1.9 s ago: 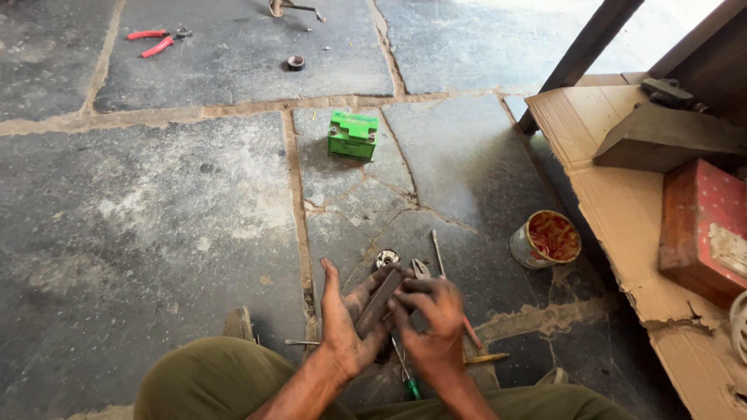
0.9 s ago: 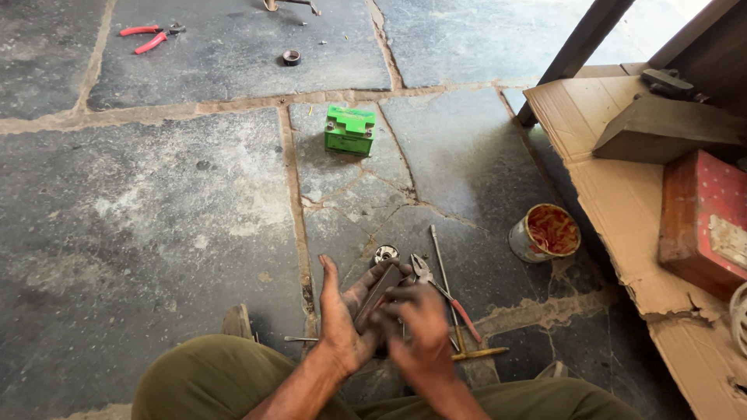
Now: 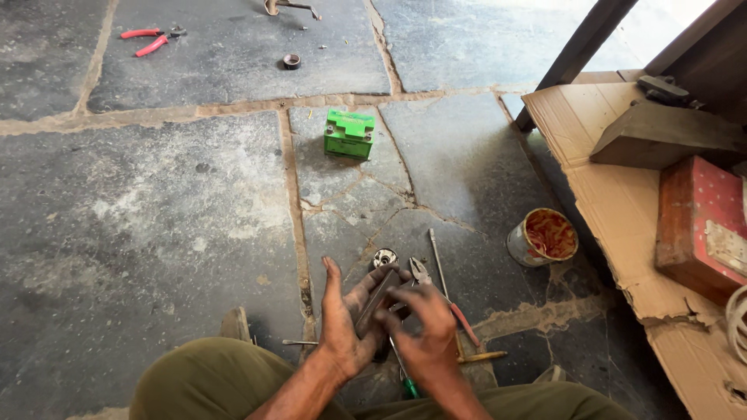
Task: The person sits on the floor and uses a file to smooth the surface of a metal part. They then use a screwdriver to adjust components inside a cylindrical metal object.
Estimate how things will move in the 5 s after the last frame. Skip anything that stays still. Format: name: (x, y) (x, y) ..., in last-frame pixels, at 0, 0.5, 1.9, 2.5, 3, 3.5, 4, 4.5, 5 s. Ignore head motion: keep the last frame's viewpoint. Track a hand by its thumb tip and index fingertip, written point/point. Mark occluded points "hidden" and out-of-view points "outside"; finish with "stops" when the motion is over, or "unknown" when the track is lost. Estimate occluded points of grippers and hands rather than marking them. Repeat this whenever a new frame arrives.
small copper plate with holes: hidden (368, 314) (388, 293) (379, 303) (397, 285) (375, 308) (370, 306) (399, 281) (384, 295)
right hand: (375, 321)/(385, 296) (371, 327)/(377, 308) (383, 316)/(385, 301) (380, 322)/(381, 306) (388, 315)/(387, 300) (382, 323)/(380, 306) (380, 328)/(375, 312) (388, 309)/(388, 293) (386, 314)/(384, 301)

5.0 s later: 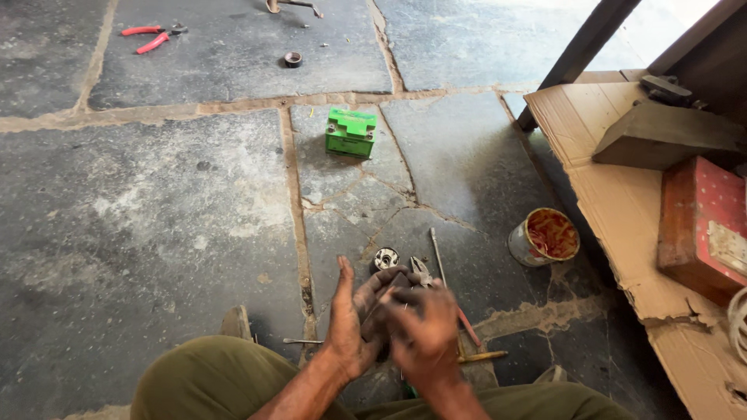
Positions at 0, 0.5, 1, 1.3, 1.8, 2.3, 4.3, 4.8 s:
dark flat file: (379, 308) (389, 293) (376, 313) (392, 293) (376, 313) (380, 308) hidden (378, 331)
small copper plate with holes: (386, 295) (371, 310) (393, 286) (375, 305) (397, 283) hidden hidden (435, 328)
right hand: (387, 314)/(385, 300) (378, 325)/(376, 310) (387, 316)/(386, 299) (378, 323)/(379, 307) (386, 310)/(389, 293) (391, 306)/(400, 281) unknown

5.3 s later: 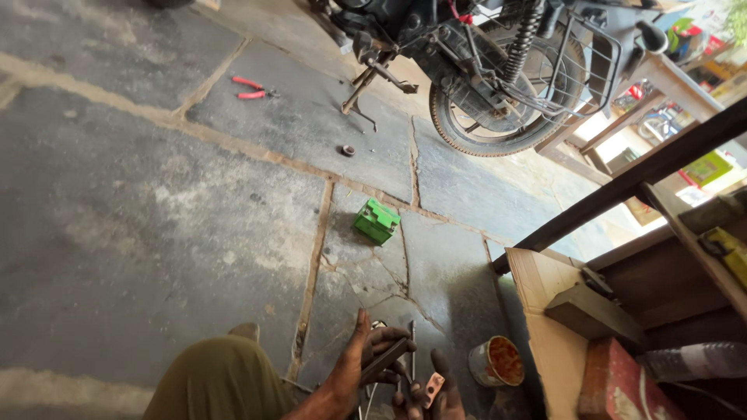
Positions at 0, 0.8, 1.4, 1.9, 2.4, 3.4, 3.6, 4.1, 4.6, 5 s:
dark flat file: (384, 360) (390, 346) (412, 336) hidden hidden (402, 343) (404, 339) (400, 343) (402, 330) (406, 328)
small copper plate with holes: (433, 388) (410, 363) (394, 345) hidden hidden (408, 339) (408, 339) (409, 339) (399, 346) (395, 347)
left hand: (357, 310)/(405, 334) (386, 314)/(398, 330) (408, 311)/(421, 330) (399, 331)/(406, 319) (399, 310)/(412, 325) (402, 316)/(416, 337) (400, 314)/(414, 333) (399, 314)/(416, 338) (390, 297)/(417, 320) (393, 298)/(419, 320)
right hand: (438, 386)/(435, 356) (405, 356)/(402, 349) (401, 347)/(400, 348) (369, 361)/(375, 366) (388, 361)/(390, 364) (404, 346)/(395, 351) (391, 348)/(384, 355) (406, 346)/(397, 349) (397, 353)/(406, 342) (389, 354)/(399, 341)

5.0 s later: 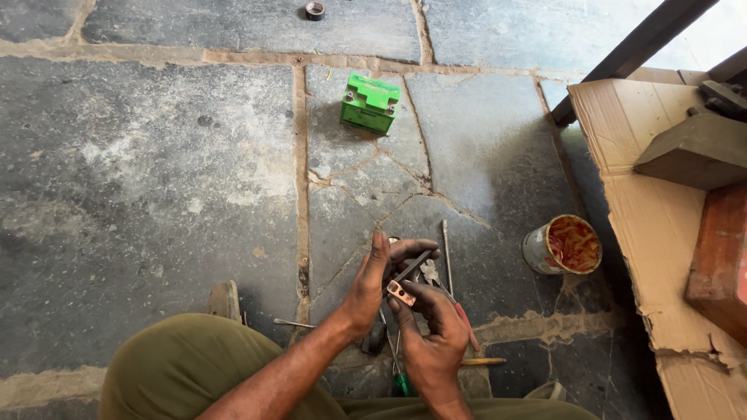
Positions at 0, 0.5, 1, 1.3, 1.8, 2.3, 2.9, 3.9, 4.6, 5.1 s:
dark flat file: (409, 270) (407, 270) (413, 274) (415, 269) (402, 279) (397, 278) (396, 280) hidden (362, 292) (362, 304)
small copper plate with holes: (402, 293) (398, 296) (400, 289) (399, 284) (407, 280) hidden hidden (445, 263) (421, 312) (422, 309)
left hand: (375, 238)/(432, 248) (383, 244)/(428, 246) (391, 255)/(432, 256) (389, 255)/(432, 257) (363, 236)/(429, 252) (337, 224)/(419, 244) (339, 223)/(421, 246) (363, 243)/(359, 233) (357, 301)/(352, 254) (368, 287)/(362, 227)
right hand: (395, 304)/(405, 284) (408, 297)/(397, 298) (406, 293)/(397, 297) (408, 289)/(400, 294) (411, 287)/(404, 287) (400, 294)/(400, 293) (395, 292)/(395, 294) (448, 271)/(445, 271) (420, 322)/(432, 310) (406, 331)/(417, 310)

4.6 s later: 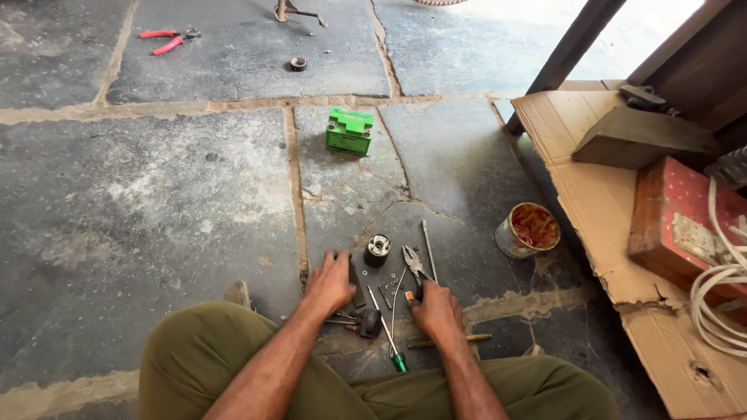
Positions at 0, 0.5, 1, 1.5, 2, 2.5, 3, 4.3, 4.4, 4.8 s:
thin metal screwdriver rod: (394, 302) (394, 302) (430, 248) (416, 240) (443, 229) (410, 263) (399, 281) (405, 266) (406, 267) (414, 273)
cylindrical metal switch housing: (377, 250) (377, 250) (378, 261) (380, 269) stops
left hand: (353, 291)/(345, 252) (360, 276)/(351, 226) (371, 269)/(362, 240) (377, 281)/(367, 252) (377, 287)/(363, 258) (381, 284)/(371, 254) (374, 281)/(372, 249) stops
right hand: (410, 305)/(420, 295) (399, 316)/(407, 297) (431, 272)/(427, 264) (427, 254)/(421, 243) (461, 243)/(450, 231) (402, 259)/(399, 253) (394, 281)/(396, 267) (400, 267)/(397, 250) (404, 269)/(400, 252) (402, 275)/(398, 263)

